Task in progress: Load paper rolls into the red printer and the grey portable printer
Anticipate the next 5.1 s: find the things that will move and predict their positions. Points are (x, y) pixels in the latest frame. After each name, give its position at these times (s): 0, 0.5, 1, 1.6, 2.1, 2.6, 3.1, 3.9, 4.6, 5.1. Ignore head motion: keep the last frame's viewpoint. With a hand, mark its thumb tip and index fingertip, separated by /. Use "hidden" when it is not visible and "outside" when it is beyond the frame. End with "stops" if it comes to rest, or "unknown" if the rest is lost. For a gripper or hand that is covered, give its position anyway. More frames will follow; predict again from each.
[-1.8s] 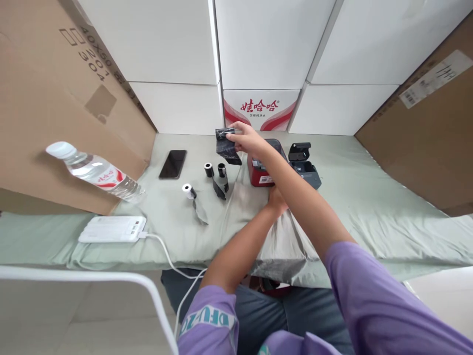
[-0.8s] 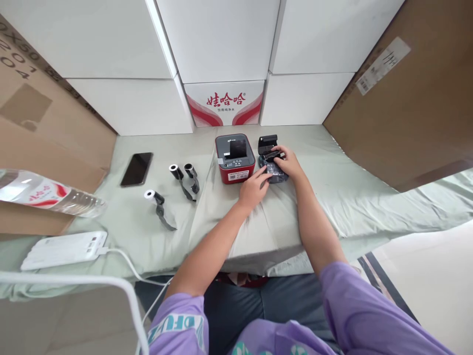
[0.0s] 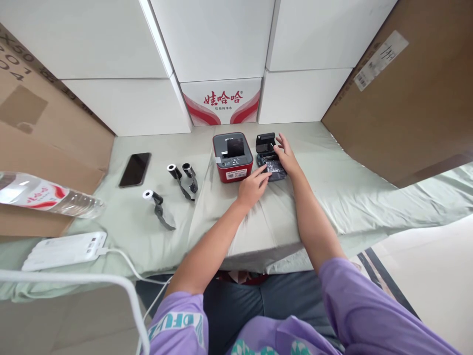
left hand: (266, 179)/(273, 172) (270, 179)/(278, 175) (265, 179)/(273, 173) (263, 178)/(269, 175) (261, 178)/(267, 176) (260, 182)/(264, 179) (215, 159)/(208, 155) (218, 158)/(210, 155) (223, 152)/(223, 148) (222, 149)/(224, 143)
right hand: (273, 146)/(277, 134) (277, 142)/(273, 140) (278, 140)/(275, 142) (265, 165)/(263, 157) (264, 165)/(263, 155) (274, 149)/(269, 150) stops

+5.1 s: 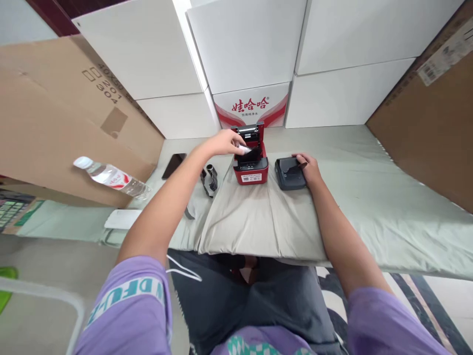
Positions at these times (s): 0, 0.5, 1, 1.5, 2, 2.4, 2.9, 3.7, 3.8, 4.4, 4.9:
paper roll with wide black tail: (248, 152) (191, 174) (186, 176) (193, 180) stops
thin black paper roll: (204, 177) (204, 177) (204, 177) (201, 174) (190, 158) (209, 143) (252, 154) (250, 156) (252, 161) (252, 161) hidden
left hand: (239, 154)/(242, 149) (187, 170)/(186, 165) (184, 176)/(190, 171) (196, 173)/(204, 168) (188, 157)/(189, 148) (221, 136)/(224, 126) (249, 155)/(253, 150) (251, 156)/(253, 159) unknown

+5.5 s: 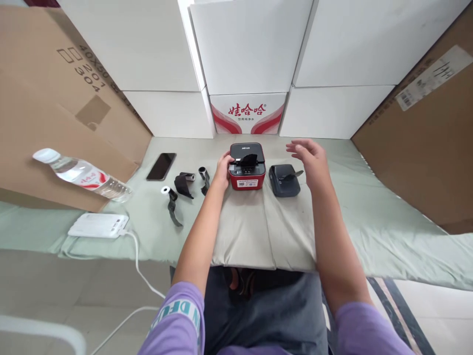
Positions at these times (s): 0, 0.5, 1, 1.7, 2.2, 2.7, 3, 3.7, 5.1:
left hand: (234, 157)/(233, 150) (233, 157)/(235, 147) (232, 159)/(236, 148) (254, 176)/(255, 174) (275, 197)/(278, 176) (269, 196)/(274, 180) (270, 195)/(272, 181) (270, 193)/(271, 179) (274, 193)/(277, 187)
right hand: (293, 146)/(289, 142) (258, 152)/(254, 147) (264, 154)/(264, 149) (269, 190)/(301, 166) (272, 194)/(311, 173) (272, 195)/(310, 174) (273, 195)/(306, 175) (272, 193)/(301, 177) (274, 193)/(294, 179)

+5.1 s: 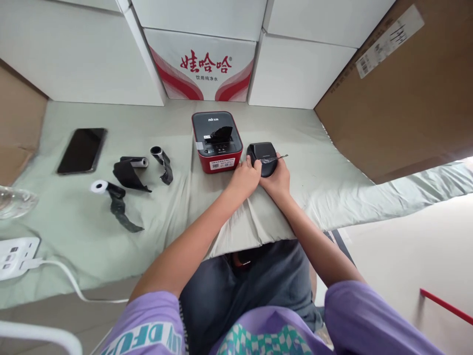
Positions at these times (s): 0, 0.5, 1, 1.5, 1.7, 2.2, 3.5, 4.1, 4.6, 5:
right hand: (253, 171)/(270, 153) (253, 170)/(272, 154) (257, 173)/(271, 153) (270, 145)/(272, 152) (256, 155)/(269, 153) (246, 159)/(267, 157) (273, 135)/(263, 142) (276, 135)/(270, 139) (273, 136)/(272, 137) (277, 137)/(271, 139)

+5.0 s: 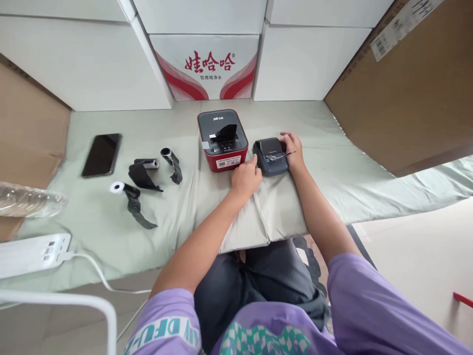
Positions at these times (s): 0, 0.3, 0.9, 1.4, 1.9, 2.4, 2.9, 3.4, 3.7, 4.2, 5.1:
left hand: (255, 168)/(256, 155) (255, 168)/(256, 154) (256, 169)/(256, 153) (256, 170)/(255, 154) (256, 169)/(255, 153) (255, 168)/(254, 153) (266, 154)/(268, 145) (261, 158)/(265, 152) (264, 156)/(266, 147) (261, 155)/(262, 144) (265, 158)/(264, 148)

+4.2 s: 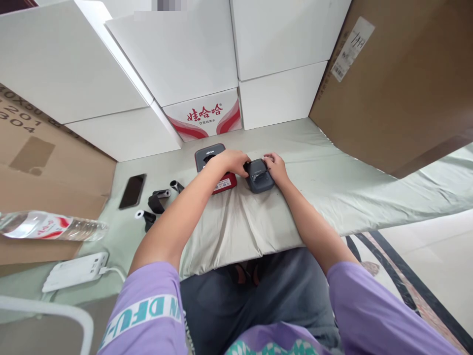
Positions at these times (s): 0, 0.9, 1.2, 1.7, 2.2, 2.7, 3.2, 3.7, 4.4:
left hand: (246, 176)/(249, 166) (250, 178)/(251, 169) (251, 180)/(254, 169) (251, 180)/(253, 171) (249, 176)/(252, 170) (247, 193)/(246, 173) (246, 192)/(244, 173) (242, 188)/(245, 175) (243, 187)/(245, 174)

